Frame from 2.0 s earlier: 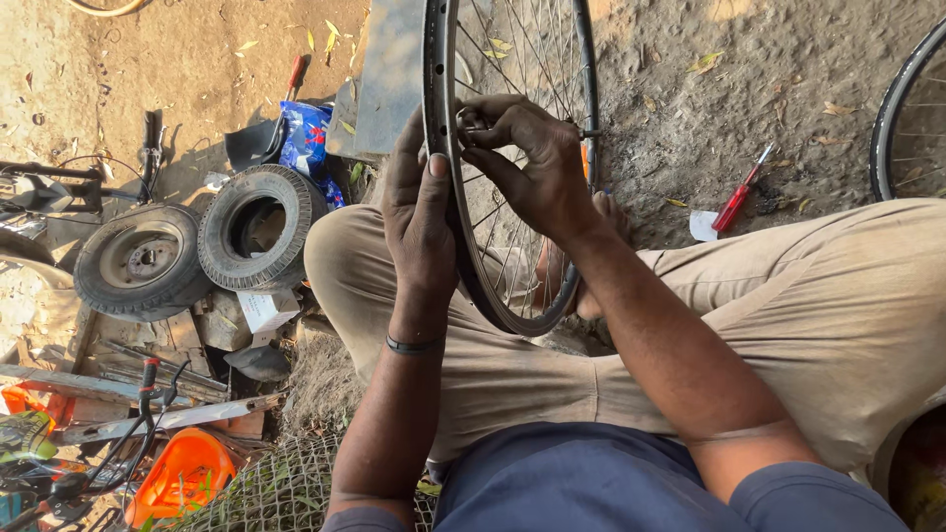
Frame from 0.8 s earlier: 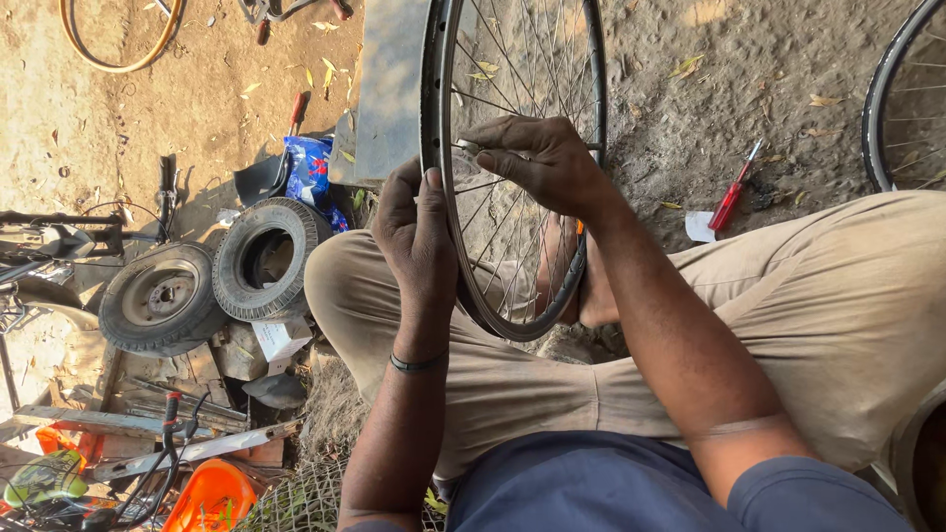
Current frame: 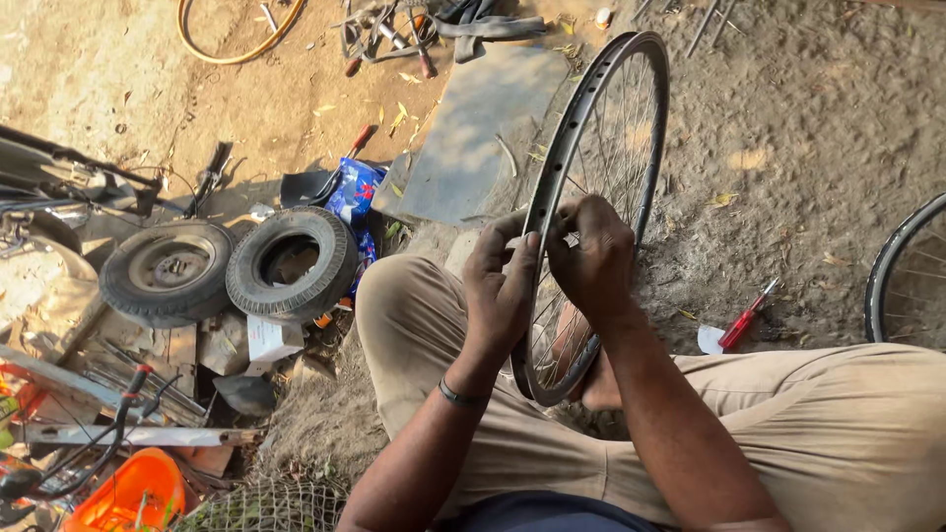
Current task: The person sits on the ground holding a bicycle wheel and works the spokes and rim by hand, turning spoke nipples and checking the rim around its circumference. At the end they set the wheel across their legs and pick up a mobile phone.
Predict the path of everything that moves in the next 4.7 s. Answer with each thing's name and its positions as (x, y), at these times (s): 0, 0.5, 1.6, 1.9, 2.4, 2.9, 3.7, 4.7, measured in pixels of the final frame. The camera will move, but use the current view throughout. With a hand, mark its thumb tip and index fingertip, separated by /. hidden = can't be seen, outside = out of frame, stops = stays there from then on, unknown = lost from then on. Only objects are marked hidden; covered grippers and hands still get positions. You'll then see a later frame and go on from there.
tireless black bicycle wheel with orange reflector: (594, 214) (594, 223) (587, 230) (581, 236) (586, 245) (582, 241) (588, 240) (572, 234)
small round metal spoke wrench: (571, 238) (586, 199) (589, 229) (572, 218) (623, 173) (577, 200) hidden (562, 203)
left hand: (532, 240)/(532, 220) (539, 253)/(531, 280) (554, 231)/(546, 207) (540, 235)/(533, 218) (564, 209)/(572, 212) (552, 211)/(546, 196) (572, 216)/(559, 193) (535, 207)/(538, 198)
right hand: (543, 219)/(564, 217) (571, 215)/(596, 196) (564, 215)/(582, 215) (557, 215)/(573, 211) (616, 188)/(620, 181) (579, 197)/(568, 178) (576, 201)/(597, 204) (571, 212)/(568, 197)

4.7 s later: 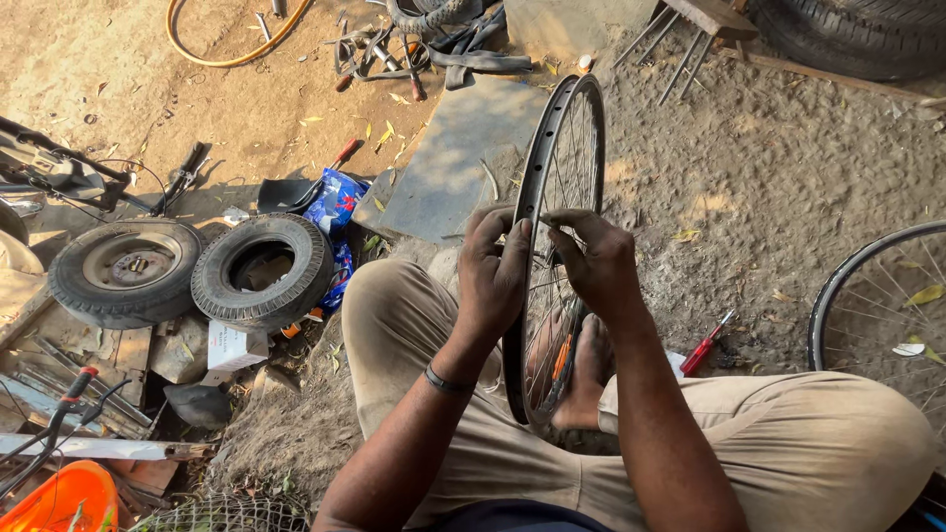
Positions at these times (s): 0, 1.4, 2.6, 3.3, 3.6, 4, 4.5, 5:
small round metal spoke wrench: (547, 223) (535, 238) (534, 234) (534, 237) (528, 233) (534, 240) (525, 230) (526, 234)
left hand: (524, 224)/(526, 216) (505, 246)/(508, 226) (510, 238)/(512, 197) (508, 247)/(501, 211) (499, 244)/(493, 216) (492, 243)/(502, 237) (496, 243)/(495, 222) (500, 253)/(490, 221)
right hand: (555, 232)/(552, 218) (510, 239)/(537, 221) (504, 239)/(544, 232) (509, 245)/(530, 225) (516, 237)/(535, 227) (534, 236)/(533, 219) (539, 233)/(524, 223) (530, 243)/(531, 241)

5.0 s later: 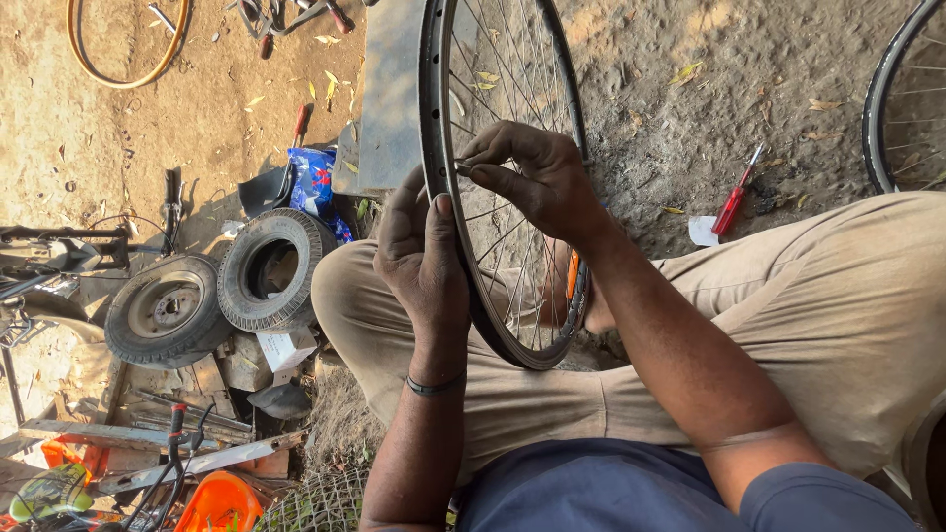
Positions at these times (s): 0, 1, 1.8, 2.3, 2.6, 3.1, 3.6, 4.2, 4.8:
tireless black bicycle wheel with orange reflector: (508, 173) (500, 172) (509, 169) (505, 173) (501, 171) (532, 171) (523, 160) stops
small round metal spoke wrench: (464, 167) (479, 141) (475, 158) (467, 169) (458, 155) (514, 146) (514, 133) (478, 163) (468, 168)
left hand: (441, 200)/(421, 166) (433, 192)/(425, 162) (440, 194)/(429, 164) (440, 195)/(420, 159) (428, 188)/(412, 137) (489, 228)/(496, 210) (443, 189)/(453, 168) (446, 194)/(440, 168) (440, 194)/(420, 149)
right hand: (472, 176)/(473, 173) (469, 166)/(480, 147) (458, 174)/(470, 143) (469, 178)/(477, 161) (447, 188)/(462, 171) (516, 159)/(530, 128) (516, 154)/(525, 136) (478, 170)/(461, 159) (470, 190)/(471, 174)

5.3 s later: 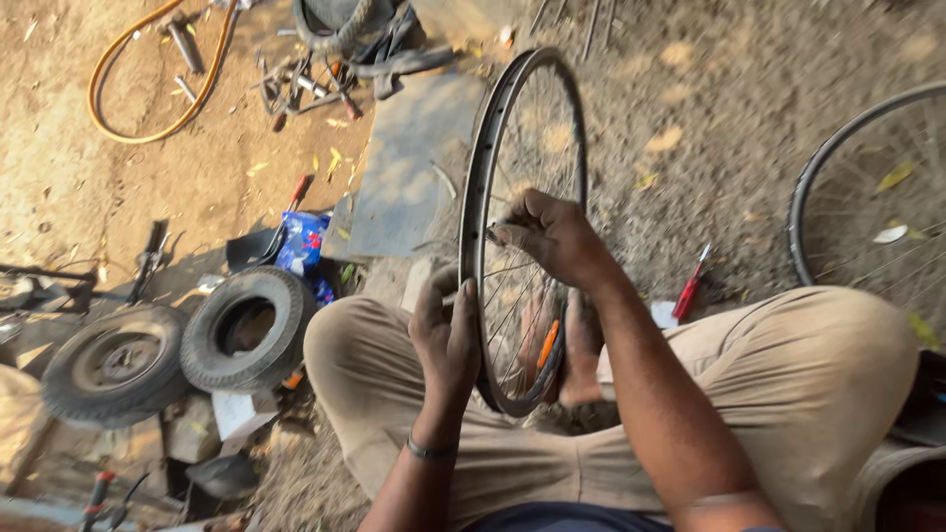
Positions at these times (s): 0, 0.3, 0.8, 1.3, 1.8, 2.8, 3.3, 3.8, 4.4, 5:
tireless black bicycle wheel with orange reflector: (523, 233) (514, 241) (514, 241) (510, 243) (518, 240) (495, 235) (490, 237) (514, 239) (507, 240) (518, 234)
small round metal spoke wrench: (495, 233) (500, 229) (496, 245) (497, 243) (508, 241) (459, 231) (447, 235) (491, 239) (481, 256) (516, 264)
left hand: (467, 284)/(465, 270) (469, 240)/(484, 254) (467, 246)/(447, 223) (462, 254)/(457, 240) (479, 296)/(490, 288) (431, 248)/(429, 232) (422, 253)/(417, 216) (461, 256)/(451, 221) (453, 265)/(453, 246) (481, 294)/(495, 294)
right hand: (500, 230)/(511, 227) (501, 238)/(510, 227) (487, 226)/(472, 226) (464, 254)/(496, 231) (501, 250)/(511, 236) (461, 247)/(457, 222) (438, 265)/(442, 226) (464, 234)/(484, 217) (470, 267)/(479, 251) (513, 257)/(508, 252)

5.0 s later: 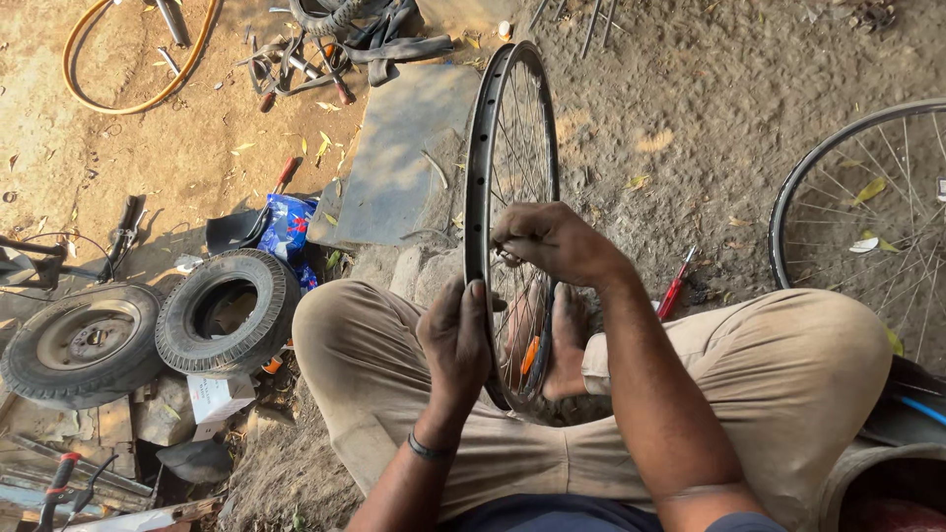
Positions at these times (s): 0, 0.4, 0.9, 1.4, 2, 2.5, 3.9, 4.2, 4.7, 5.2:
tireless black bicycle wheel with orange reflector: (513, 226) (500, 238) (493, 239) (503, 239) (515, 235) (505, 230) (515, 230) (506, 233) (510, 227) (513, 227)
small round metal spoke wrench: (508, 256) (487, 228) (473, 228) (503, 231) (526, 185) (489, 221) (519, 229) (488, 225) (505, 230) (497, 225)
left hand: (474, 283)/(487, 284) (454, 234)/(456, 225) (447, 243)/(440, 228) (470, 276)/(476, 261) (482, 243)/(490, 234) (463, 223)/(456, 204) (483, 235)/(477, 217) (466, 230)/(448, 210) (478, 229)/(442, 195) (479, 230)/(456, 187)
right hand: (506, 248)/(501, 244) (483, 222)/(476, 221) (453, 245)/(468, 202) (483, 225)/(496, 224) (530, 194)/(537, 190) (490, 228)/(485, 217) (492, 219)/(510, 230) (486, 237)/(491, 229) (481, 217)/(485, 209) (488, 236)/(481, 193)

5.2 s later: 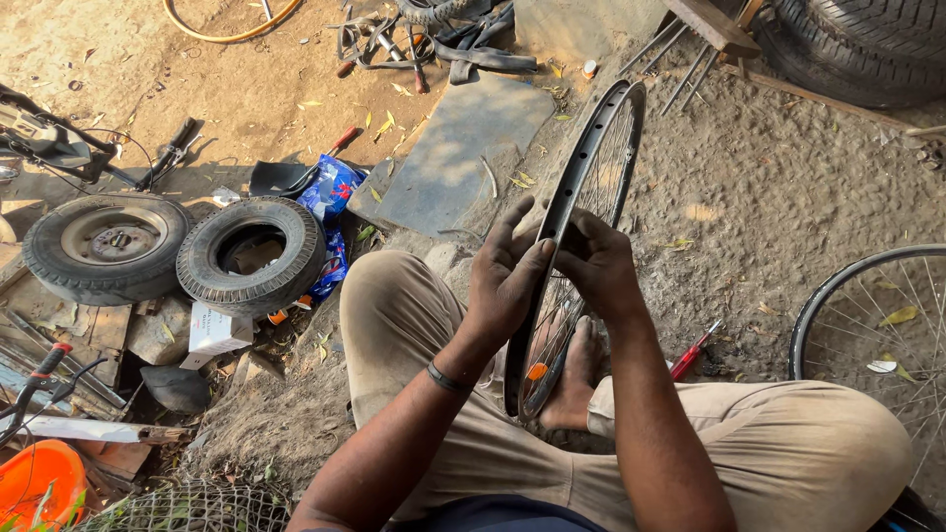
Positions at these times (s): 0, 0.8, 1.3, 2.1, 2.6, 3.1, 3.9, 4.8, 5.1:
tireless black bicycle wheel with orange reflector: (575, 251) (564, 250) (578, 256) (568, 256) (571, 256) (552, 251) (552, 254) (559, 252) (550, 253)
small round metal spoke wrench: (555, 245) (546, 234) (549, 243) (554, 257) (572, 217) (527, 237) (529, 234) (532, 236) (523, 232)
left hand: (545, 245)/(530, 199) (528, 238)/(531, 214) (550, 260)/(526, 216) (520, 259)/(515, 240) (542, 233)/(541, 259) (513, 225)/(510, 222) (511, 237)/(515, 212) (519, 226)/(521, 223) (505, 225)/(506, 222)
right hand: (547, 253)/(549, 211) (532, 246)/(556, 243) (534, 249)/(528, 221) (520, 248)/(546, 246) (569, 230)/(579, 224) (543, 240)/(534, 226) (523, 249)/(529, 241) (526, 246)/(526, 221) (529, 239)/(520, 226)

